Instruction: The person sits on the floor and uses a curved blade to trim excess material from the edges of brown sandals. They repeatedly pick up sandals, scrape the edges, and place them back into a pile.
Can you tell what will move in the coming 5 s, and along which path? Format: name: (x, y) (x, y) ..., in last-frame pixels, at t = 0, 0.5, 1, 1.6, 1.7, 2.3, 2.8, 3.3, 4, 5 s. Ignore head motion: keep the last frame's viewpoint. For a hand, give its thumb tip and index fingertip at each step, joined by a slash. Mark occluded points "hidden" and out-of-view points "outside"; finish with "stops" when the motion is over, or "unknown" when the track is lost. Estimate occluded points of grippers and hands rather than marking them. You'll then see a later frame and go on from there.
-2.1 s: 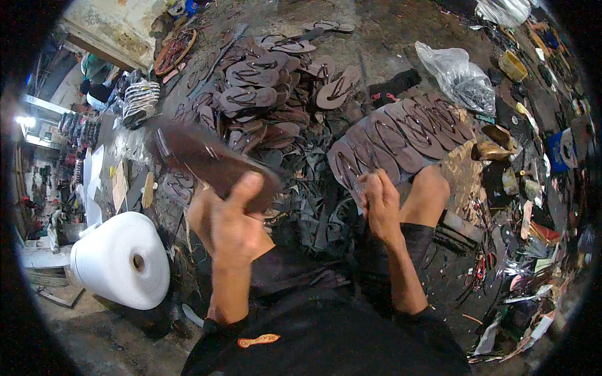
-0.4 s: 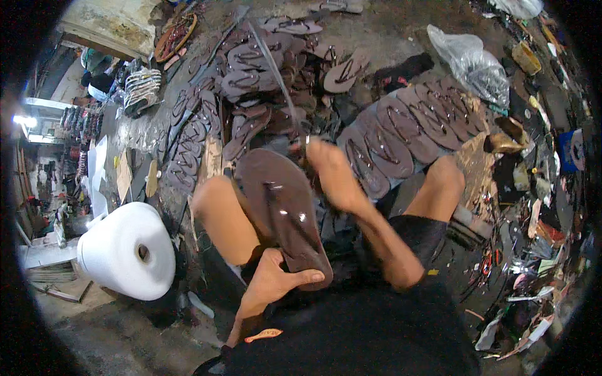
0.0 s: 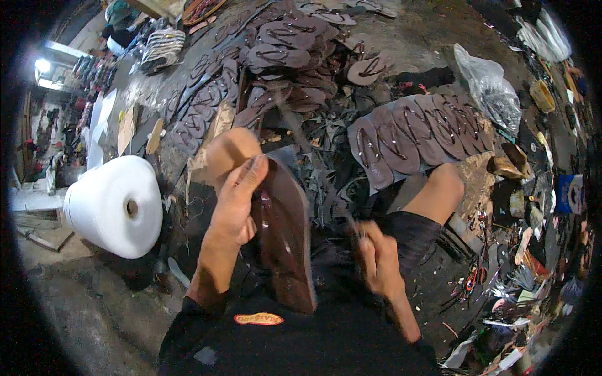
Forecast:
long curved knife: (318, 169) (326, 249) (270, 156) (338, 199) (344, 219) (294, 169) (489, 194) (375, 178) (336, 140) (367, 75)
brown flip-flop sandal: (282, 233) (282, 239) (286, 236) (268, 156) (272, 164) (275, 176) (246, 39) (272, 63) stops
brown flip-flop sandal: (372, 154) (372, 154) (372, 154) (372, 154) (372, 154) (372, 154) (372, 154) (331, 118) (332, 127) (312, 198)
brown flip-flop sandal: (395, 142) (395, 142) (395, 142) (395, 142) (395, 142) (395, 142) (395, 142) (368, 118) (366, 127) (370, 145)
brown flip-flop sandal: (419, 133) (419, 133) (419, 133) (419, 133) (419, 133) (419, 133) (419, 133) (396, 121) (394, 127) (394, 138)
grey sheet with a row of brown sandals: (420, 134) (420, 134) (420, 134) (420, 134) (420, 134) (420, 134) (420, 134) (405, 123) (403, 128) (421, 131)
left hand: (260, 156)/(271, 160) (267, 174)/(278, 176) (298, 183)/(299, 177) (287, 172)/(289, 156) (292, 179)/(294, 164) (304, 223)/(301, 190) (352, 127)/(351, 132) (337, 123)/(335, 139) (337, 132)/(337, 144) (288, 156)/(287, 149)
right hand: (355, 239)/(352, 227) (361, 301)/(366, 292) (328, 175)/(334, 180) (361, 257)/(364, 250) (365, 271)/(368, 264) (346, 213)/(354, 217) (455, 233)/(435, 229) (372, 211)/(371, 216) (340, 169)/(349, 167) (322, 161)/(327, 151)

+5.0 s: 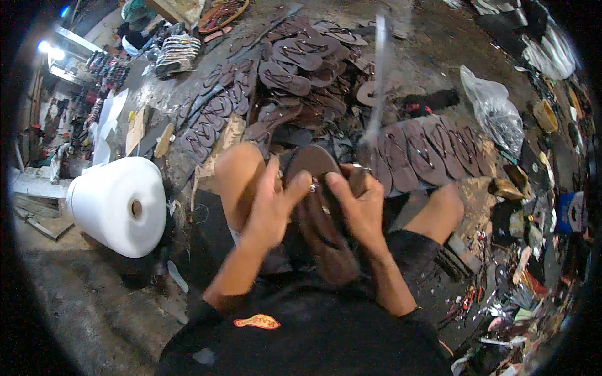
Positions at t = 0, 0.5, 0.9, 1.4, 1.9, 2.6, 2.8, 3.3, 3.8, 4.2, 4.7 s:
long curved knife: (377, 99) (331, 256) (296, 170) (417, 128) (356, 198) (315, 203) (309, 196) (328, 88) (324, 197) (304, 195) (412, 204)
brown flip-flop sandal: (320, 212) (292, 242) (294, 232) (258, 134) (297, 158) (282, 188) (284, 192) (297, 202) (285, 246) (288, 251) (277, 160)
left hand: (300, 172)/(298, 165) (288, 192)/(295, 185) (299, 195)/(299, 180) (281, 144)/(283, 129) (335, 183)/(327, 161) (300, 222)/(294, 205) (300, 232)/(296, 213) (310, 254)/(302, 236) (277, 187)/(288, 188) (303, 208)/(304, 196) (301, 169)/(301, 151)
right hand: (331, 179)/(336, 169) (352, 306)/(357, 299) (347, 209)/(353, 215) (408, 186)/(391, 190) (374, 251)/(379, 253) (337, 242)/(338, 239) (340, 238)/(337, 234) (326, 128)/(315, 143) (356, 258)/(354, 246) (357, 233)/(364, 237) (404, 226)/(392, 224)

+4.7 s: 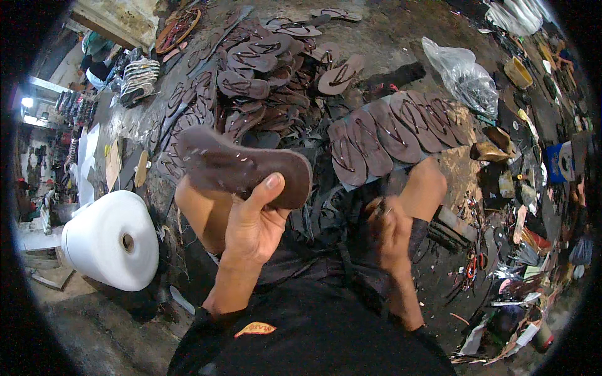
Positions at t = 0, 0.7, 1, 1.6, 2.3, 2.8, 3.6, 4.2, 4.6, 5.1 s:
long curved knife: (388, 188) (431, 165) (446, 156) (365, 184) (340, 167) (330, 188) (306, 236) (303, 215) (297, 203) (272, 158)
brown flip-flop sandal: (245, 169) (270, 200) (243, 67) (242, 91) stops
brown flip-flop sandal: (347, 153) (347, 153) (347, 153) (321, 125) (326, 126) (319, 149) (267, 252) (273, 245) (275, 250) (281, 232)
brown flip-flop sandal: (371, 143) (371, 143) (371, 143) (354, 126) (353, 128) (355, 150) stops
grey sheet with a row of brown sandals: (397, 132) (397, 132) (397, 132) (386, 126) (389, 126) (398, 131) stops
left hand: (261, 177)/(259, 159) (298, 247)/(297, 225) (251, 77)/(264, 82) (333, 137)/(318, 140) (335, 141)/(325, 134) (323, 169)/(307, 158) (248, 194)/(265, 195) (255, 188)/(269, 185) (263, 196)/(271, 188) (280, 187)/(284, 182)
right hand: (383, 213)/(371, 213) (341, 241)/(346, 249) (426, 218)/(407, 226) (360, 209)/(362, 214) (340, 170)/(346, 183) (310, 124)/(308, 129) (342, 281)/(346, 273) (337, 254)/(343, 252) (345, 245)/(357, 246) (296, 160)/(306, 173)

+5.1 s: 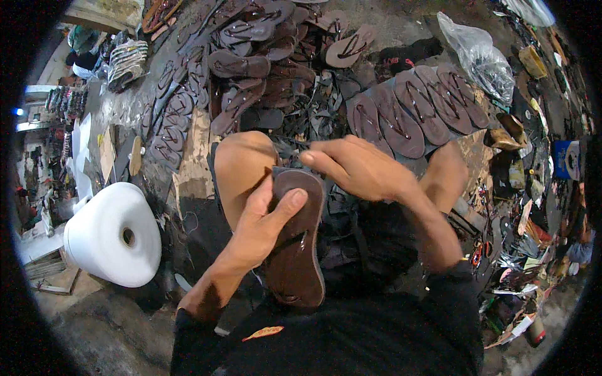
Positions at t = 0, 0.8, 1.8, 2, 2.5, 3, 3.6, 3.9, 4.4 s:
long curved knife: (280, 150) (342, 208) (309, 214) (276, 168) (275, 73) (290, 102) (298, 210) (257, 177) hidden
brown flip-flop sandal: (295, 239) (255, 141) (264, 174) (266, 175) (274, 197) (274, 216) (286, 251) (291, 249) (254, 159)
left hand: (293, 188)/(295, 177) (275, 166)/(279, 147) (268, 213)/(273, 199) (267, 206)/(278, 200) (278, 224)/(282, 216) (242, 186)/(250, 167) (262, 208)/(266, 190) (278, 214)/(283, 192) (276, 195)/(269, 176)
right hand: (311, 154)/(320, 165) (362, 262)/(366, 255) (336, 250)/(340, 249) (319, 216)/(331, 209) (297, 92)/(311, 93) (313, 211)/(315, 183) (345, 258)/(353, 251) (306, 192)/(317, 193) (389, 235)/(381, 221)

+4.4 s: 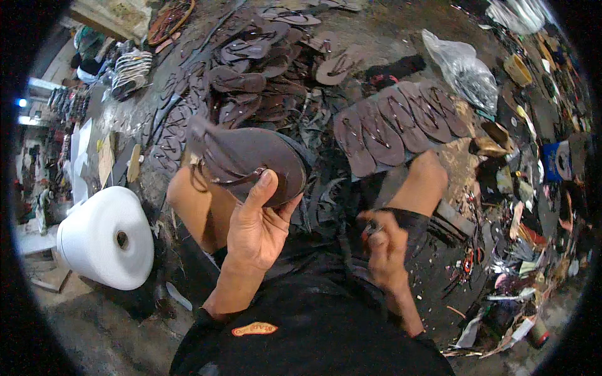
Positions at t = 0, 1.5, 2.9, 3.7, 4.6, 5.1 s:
long curved knife: hidden (290, 127) (452, 234) (348, 163) (362, 120) (371, 86)
brown flip-flop sandal: (247, 164) (268, 199) (235, 87) stops
brown flip-flop sandal: (354, 144) (354, 144) (344, 120) (332, 115) (337, 124) (320, 190)
grey sheet with a row of brown sandals: (400, 124) (400, 124) (394, 116) (380, 121) (386, 124) (402, 123)
left hand: (264, 184)/(258, 169) (295, 233)/(286, 204) (354, 127)/(338, 136) (335, 122)/(327, 135) (338, 128)/(334, 142) (284, 184)/(272, 158)
right hand: (371, 230)/(364, 219) (312, 192)/(313, 200) (439, 254)/(450, 244) (347, 187)/(349, 202) (348, 139)/(354, 133) (319, 153)/(323, 146)

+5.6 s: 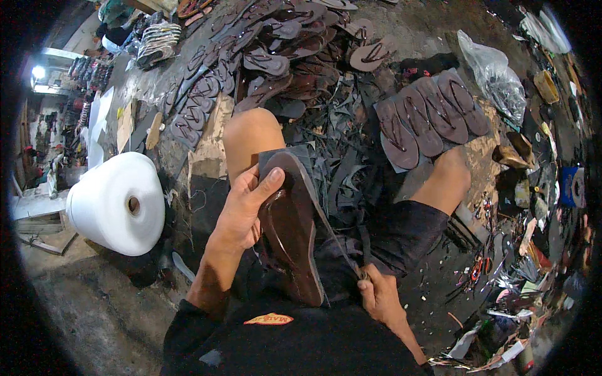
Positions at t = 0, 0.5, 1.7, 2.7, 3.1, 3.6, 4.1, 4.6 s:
long curved knife: (331, 233) (291, 149) (328, 134) (295, 118) (378, 74) (338, 224) (299, 141) (329, 136)
brown flip-flop sandal: (289, 228) (291, 212) (304, 156) (294, 172) (324, 186) (291, 231) (304, 214) (299, 131)
left hand: (273, 172)/(284, 166) (295, 174)/(297, 168) (338, 206)/(331, 171) (301, 214)/(294, 189) (320, 207)/(301, 176) (281, 184)/(292, 172) (308, 169)/(313, 159) (307, 144)/(308, 128)
right hand: (355, 281)/(360, 273) (348, 180)/(361, 186) (377, 206)/(382, 204) (317, 159)/(320, 163) (331, 143)/(327, 136) (367, 272)/(371, 266) (347, 164)/(349, 177) (411, 207)/(398, 201)

